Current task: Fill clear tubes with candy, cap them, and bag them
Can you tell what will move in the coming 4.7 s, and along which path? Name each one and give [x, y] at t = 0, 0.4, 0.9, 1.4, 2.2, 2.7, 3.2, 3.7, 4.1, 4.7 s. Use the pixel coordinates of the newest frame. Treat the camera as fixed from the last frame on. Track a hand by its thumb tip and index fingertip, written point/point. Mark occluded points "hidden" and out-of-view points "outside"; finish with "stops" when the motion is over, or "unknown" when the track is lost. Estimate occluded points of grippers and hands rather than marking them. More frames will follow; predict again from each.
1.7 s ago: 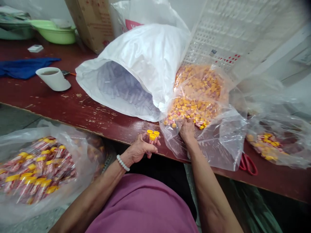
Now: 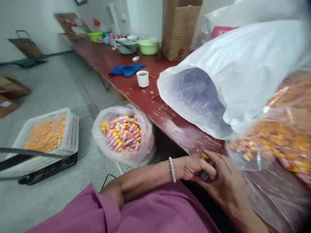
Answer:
bunch of clear tubes: [204, 166] [133, 122] hidden hidden hidden hidden hidden hidden hidden hidden
bunch of clear tubes: hidden hidden hidden hidden hidden hidden hidden [201, 124] [194, 127] [197, 125]
left hand: [214, 178]/[214, 174] [143, 127]/[142, 125] [136, 122]/[132, 118] [189, 103]/[192, 99] [201, 111]/[202, 109] [194, 115]/[198, 111] [179, 113]/[189, 115] [183, 115]/[187, 114] [191, 128]/[191, 123] [200, 129]/[200, 123]
right hand: [190, 170]/[200, 149] [192, 160]/[201, 139] [195, 160]/[193, 151] [204, 151]/[202, 148] [208, 121]/[214, 116] [205, 123]/[209, 119] [206, 125]/[214, 116] [200, 130]/[206, 119] [197, 133]/[202, 119] [198, 132]/[208, 118]

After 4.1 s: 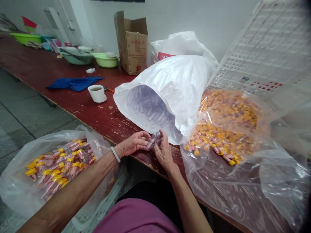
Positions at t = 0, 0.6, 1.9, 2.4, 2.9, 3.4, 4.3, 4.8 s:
bunch of clear tubes: [154, 140] [155, 139] [157, 145] [156, 147] [163, 155] [172, 163] [181, 174] [174, 167]
yellow cap with pink candy: hidden hidden hidden hidden [207, 159] [182, 163] [186, 168] [179, 162]
left hand: [149, 144]/[150, 138] [157, 144]/[158, 137] [157, 148]/[160, 138] [158, 147]/[164, 138] [175, 166]/[175, 157] [181, 175]/[180, 168] [190, 179]/[188, 174] [184, 173]/[179, 165]

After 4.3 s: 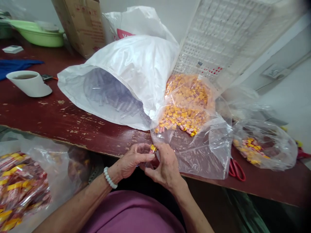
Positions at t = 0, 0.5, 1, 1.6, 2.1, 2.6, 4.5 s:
bunch of clear tubes: [148, 155] [143, 151] [148, 155] [148, 151] [145, 148] [151, 153] outside
yellow cap with pink candy: [153, 148] [147, 145] [155, 152] [155, 149] [150, 147] hidden hidden
yellow cap with pink candy: hidden hidden [164, 137] [150, 144] [146, 141] hidden hidden
left hand: [156, 157]/[155, 153] [151, 154]/[148, 148] [157, 161]/[156, 154] [156, 157]/[155, 153] [152, 155]/[150, 152] [158, 160]/[156, 155] [5, 189]/[1, 186]
right hand: [145, 165]/[150, 150] [178, 125]/[177, 124] [164, 140]/[165, 135] [149, 161]/[154, 144] [171, 126]/[172, 124] [155, 151]/[154, 146] [133, 167]/[136, 147]

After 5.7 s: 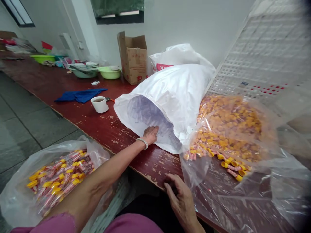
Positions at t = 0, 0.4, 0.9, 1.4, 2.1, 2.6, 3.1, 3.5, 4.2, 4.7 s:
bunch of clear tubes: hidden [147, 134] [135, 145] [147, 148] [148, 149] [145, 150] [136, 149] [144, 149] [152, 157] [154, 157]
left hand: [155, 137]/[159, 132] [149, 141]/[150, 129] [136, 148]/[135, 146] [147, 148]/[147, 142] [149, 150]/[150, 146] [149, 151]/[150, 145] [141, 147]/[143, 141] [150, 152]/[148, 143] [160, 162]/[155, 150] [164, 164]/[159, 152]
right hand: [168, 184]/[165, 177] [165, 139]/[162, 134] [165, 137]/[165, 132] [150, 151]/[150, 142] [157, 143]/[159, 134] [157, 137]/[157, 133] [170, 137]/[167, 132] [147, 156]/[151, 143] [218, 173]/[213, 167] unknown

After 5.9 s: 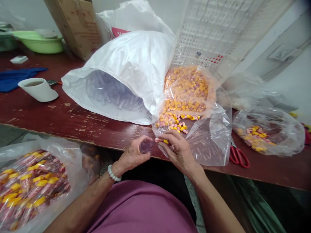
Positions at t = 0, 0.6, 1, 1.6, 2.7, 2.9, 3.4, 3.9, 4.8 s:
bunch of clear tubes: [146, 146] [157, 156] [146, 147] [152, 148] [152, 154] [150, 144] [150, 144] [154, 148] [152, 147]
yellow cap with pink candy: [164, 141] [156, 142] [152, 142] [159, 143] [156, 157] [154, 138] [155, 138] hidden hidden
yellow cap with pink candy: hidden hidden hidden [167, 139] [153, 143] [151, 144] [152, 144] hidden hidden
left hand: [149, 152]/[154, 142] [155, 162]/[160, 157] [154, 156]/[152, 147] [160, 157]/[157, 147] [163, 159]/[160, 151] [159, 152]/[152, 141] [157, 153]/[154, 139] [154, 156]/[159, 147] [157, 156]/[156, 145]
right hand: [162, 142]/[158, 138] [167, 127]/[166, 120] [183, 127]/[180, 124] [167, 142]/[167, 137] [158, 130]/[159, 119] [198, 117]/[193, 113] [188, 122]/[187, 120] [162, 138]/[161, 131] [172, 129]/[171, 127]

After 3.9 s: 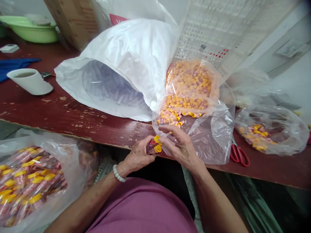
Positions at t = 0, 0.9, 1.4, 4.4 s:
bunch of clear tubes: [154, 146] [152, 144] [155, 145] outside
left hand: [154, 154]/[159, 144] [156, 154]/[156, 143] [160, 156]/[160, 144] [20, 160]/[6, 160]
right hand: [163, 136]/[161, 128] [173, 127]/[172, 124] [160, 146]/[162, 135] [149, 144]/[152, 135]

